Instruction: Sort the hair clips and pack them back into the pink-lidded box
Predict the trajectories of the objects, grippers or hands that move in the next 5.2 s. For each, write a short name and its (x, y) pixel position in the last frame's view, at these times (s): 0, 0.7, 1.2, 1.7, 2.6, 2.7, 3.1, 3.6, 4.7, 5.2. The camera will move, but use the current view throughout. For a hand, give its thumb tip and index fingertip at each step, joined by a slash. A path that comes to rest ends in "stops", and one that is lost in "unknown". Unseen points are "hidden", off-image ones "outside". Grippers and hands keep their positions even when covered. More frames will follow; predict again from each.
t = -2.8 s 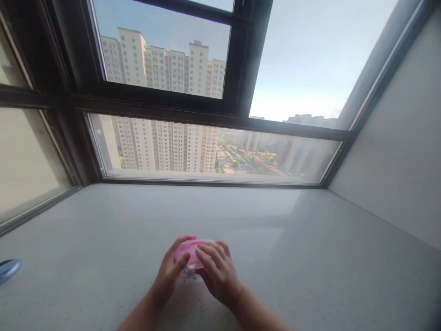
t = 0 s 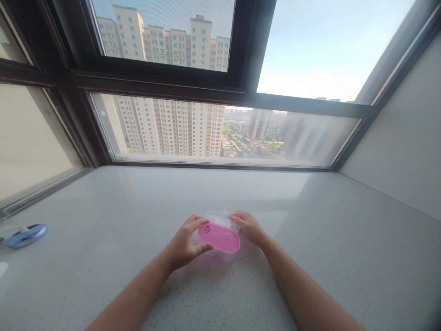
clear plastic box with pink handle: (220, 241) (219, 236) (220, 236) (222, 233) (224, 226) (220, 230) (213, 228) (209, 226) (186, 208) (180, 205)
pink oval tray: (219, 237) (214, 215) (217, 217) (194, 211) (176, 225) stops
black snap hair clip: hidden hidden (224, 240) (227, 237) (228, 233) (225, 239) (218, 229) (211, 229) hidden hidden
bunch of gold hair clips: hidden hidden (214, 235) (214, 231) (220, 229) (215, 233) (210, 225) (205, 226) hidden hidden
black and gold long hair clips: hidden (212, 233) (212, 234) (215, 231) (217, 225) (213, 233) (205, 230) (201, 226) hidden hidden
left hand: (214, 246)/(214, 222) (207, 226)/(202, 211) (203, 226)/(206, 213) (179, 208)/(180, 202) (201, 215)/(202, 210) (206, 219)/(210, 214) (196, 216)/(198, 204) (195, 212)/(194, 197) (175, 216)/(181, 208) (174, 212)/(177, 203)
right hand: (233, 217)/(231, 222) (232, 213)/(230, 208) (233, 214)/(231, 206) (236, 211)/(236, 205) (245, 211)/(246, 202) (242, 213)/(246, 201) (231, 217)/(232, 200) (220, 228)/(219, 211) (199, 214)/(203, 194) (197, 210)/(193, 192)

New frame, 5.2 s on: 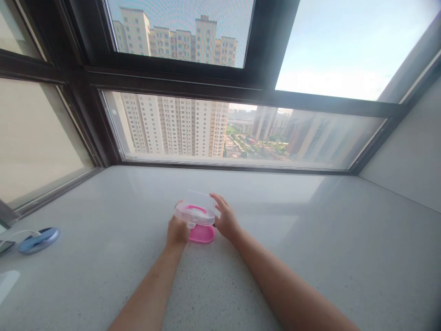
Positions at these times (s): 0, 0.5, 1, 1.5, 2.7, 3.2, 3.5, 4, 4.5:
clear plastic box with pink handle: (196, 209) (195, 207) (197, 206) (201, 215) (234, 189) (217, 195) (220, 194) stops
left hand: (190, 216)/(193, 206) (190, 212)/(185, 198) (188, 205)/(186, 198) (186, 208)/(188, 200) (189, 210)/(186, 205) (189, 210)/(186, 206) (189, 212)/(185, 206) (187, 212)/(185, 207) (190, 220)/(190, 216)
right hand: (215, 215)/(211, 195) (215, 210)/(208, 193) (216, 205)/(217, 189) (222, 203)/(213, 194) (235, 197)/(245, 186) (221, 206)/(226, 195) (227, 204)/(230, 192) (241, 214)/(246, 201) (249, 230)/(248, 224)

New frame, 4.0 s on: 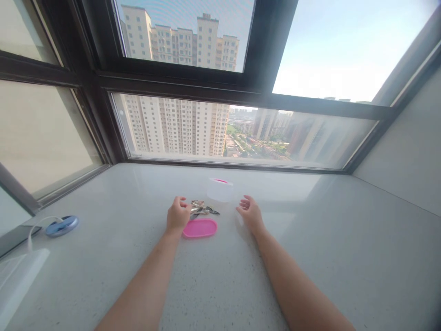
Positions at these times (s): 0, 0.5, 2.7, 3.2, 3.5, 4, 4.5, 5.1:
right hand: (238, 207)/(242, 196) (245, 220)/(243, 215) (250, 211)/(250, 213) (249, 213)/(249, 215) (249, 213)/(248, 212) stops

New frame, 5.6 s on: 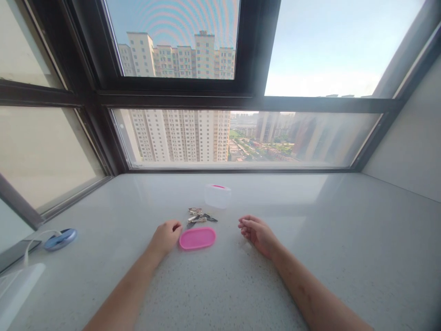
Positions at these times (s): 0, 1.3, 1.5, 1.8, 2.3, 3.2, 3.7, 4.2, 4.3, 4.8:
pink oval tray: (198, 239) (201, 236) (210, 238) (218, 238) (222, 237) (220, 238) (220, 242) stops
left hand: (182, 227)/(182, 233) (197, 245)/(197, 223) (205, 248)/(205, 228) (212, 248)/(212, 233) (211, 244)/(214, 244) (207, 243)/(213, 245) (207, 246)/(211, 251) (205, 246)/(209, 253) (205, 246)/(209, 253) (209, 248)/(211, 253)
right hand: (243, 221)/(242, 222) (239, 224)/(237, 222) (232, 241)/(231, 216) (227, 255)/(221, 233) (226, 245)/(223, 235) (225, 242)/(224, 237) (226, 240)/(227, 242) (225, 241)/(226, 243) stops

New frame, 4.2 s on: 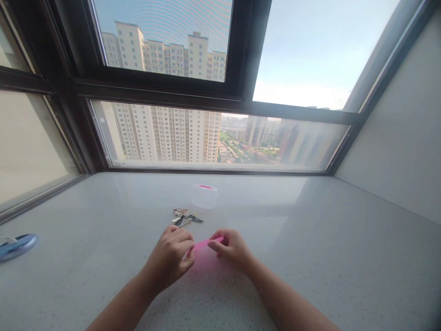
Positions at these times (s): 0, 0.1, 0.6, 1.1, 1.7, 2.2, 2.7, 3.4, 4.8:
pink oval tray: (203, 245) (203, 244) (203, 245) (203, 244) (184, 243) (177, 241) (177, 243) (185, 243) (185, 243)
left hand: (189, 248)/(192, 255) (189, 248)/(192, 256) (192, 250)/(194, 255) (193, 247)/(196, 253) (178, 248)/(181, 254) (172, 248)/(168, 251) (174, 234)/(167, 243) (170, 226)/(164, 236) (175, 224)/(174, 227)
right hand: (209, 243)/(210, 244) (209, 243)/(210, 244) (208, 246)/(209, 243) (208, 246)/(209, 241) (215, 238)/(216, 219) (235, 219)/(234, 217) (233, 221)/(230, 223) (230, 222)/(229, 227) (229, 222)/(227, 227)

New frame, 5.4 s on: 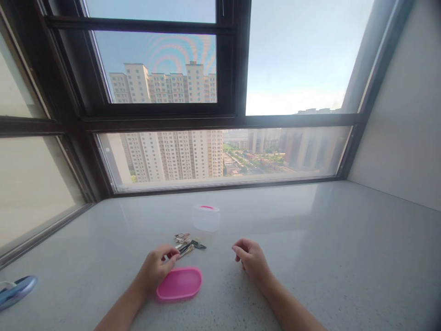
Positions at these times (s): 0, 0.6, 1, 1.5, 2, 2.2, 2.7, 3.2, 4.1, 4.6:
clear plastic box with pink handle: (207, 218) (207, 218) (207, 218) (207, 218) (207, 218) (207, 218) (207, 218) (207, 218) (207, 218) (224, 217)
black snap hair clip: (199, 246) (199, 246) (210, 250) (215, 265) (218, 269) (219, 270) (215, 268) (220, 260) (219, 275) (220, 275)
bunch of gold hair clips: (183, 239) hidden hidden hidden (205, 263) (205, 265) (206, 258) (204, 269) (205, 266) (205, 265)
black and gold long hair clips: (185, 250) (185, 250) (203, 263) (213, 283) (209, 286) stops
left hand: (178, 254)/(179, 259) (198, 232)/(195, 223) (209, 248)/(207, 234) (213, 270)/(217, 265) (206, 265)/(213, 259) (208, 265)/(213, 261) (210, 260)/(213, 255) (208, 251)/(206, 255) (206, 247)/(209, 242) (210, 229)/(212, 215)
right hand: (235, 247)/(234, 252) (235, 248)/(234, 252) (235, 247)/(232, 252) (227, 265)/(220, 247) (224, 273)/(213, 271) (226, 275)/(216, 272) (222, 266)/(219, 267) (226, 253)/(226, 258) (225, 267)/(220, 266) (228, 260)/(223, 259)

